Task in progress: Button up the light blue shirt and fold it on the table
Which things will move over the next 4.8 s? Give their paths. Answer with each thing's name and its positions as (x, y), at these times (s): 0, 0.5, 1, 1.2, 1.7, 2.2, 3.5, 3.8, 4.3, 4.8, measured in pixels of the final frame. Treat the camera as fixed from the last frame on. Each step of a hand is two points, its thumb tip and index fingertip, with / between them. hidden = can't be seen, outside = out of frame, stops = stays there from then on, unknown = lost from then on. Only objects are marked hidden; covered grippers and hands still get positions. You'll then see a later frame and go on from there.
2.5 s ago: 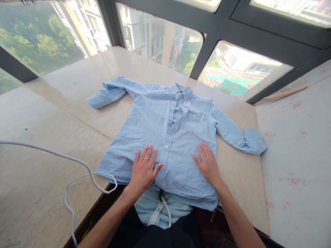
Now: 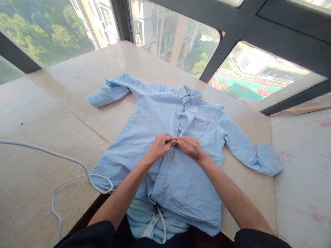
left hand: (175, 142)/(179, 141) (173, 144)/(176, 140) (172, 144)/(175, 140) (172, 143)/(175, 141) (172, 142)/(174, 140) (171, 142)/(173, 141) (171, 142)/(172, 141) (170, 142)/(172, 140) (171, 140)/(171, 142) (169, 140)/(171, 143)

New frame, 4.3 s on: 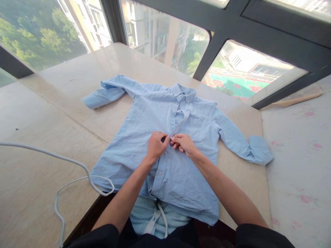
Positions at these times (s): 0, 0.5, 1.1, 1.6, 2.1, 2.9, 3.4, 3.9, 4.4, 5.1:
light blue button-up shirt: (170, 141) (169, 141) (170, 138) (170, 138) (170, 138) (171, 136) stops
left hand: (168, 137)/(169, 139) (167, 137)/(168, 140) (166, 140)/(163, 130) (162, 142)/(158, 130) (166, 123)/(169, 120) (171, 123)/(173, 124) (173, 120)/(172, 121) (171, 120)/(170, 120) (169, 124)/(173, 122) (173, 122)/(170, 120)
right hand: (171, 139)/(172, 141) (169, 138)/(171, 141) (186, 144)/(184, 138) (193, 147)/(197, 137) (193, 147)/(196, 138) (181, 125)/(174, 123) (177, 121)/(174, 123) stops

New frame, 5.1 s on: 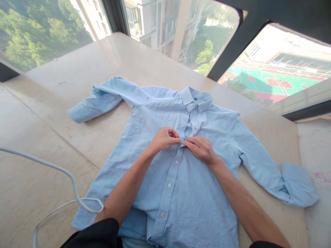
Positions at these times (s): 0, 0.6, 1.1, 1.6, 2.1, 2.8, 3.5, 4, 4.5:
left hand: (181, 142)/(177, 139) (181, 141)/(179, 139) (182, 141)/(180, 137) (183, 142)/(182, 139) (180, 148)/(185, 139) (181, 144)/(180, 146) (180, 144)/(180, 146) (179, 144)/(182, 143) (179, 143)/(181, 144)

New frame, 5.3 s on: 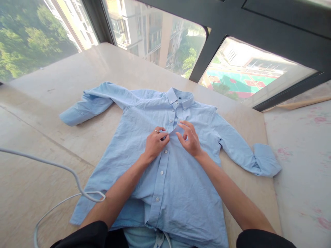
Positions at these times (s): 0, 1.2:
right hand: (178, 133)/(176, 127) (168, 136)/(169, 139)

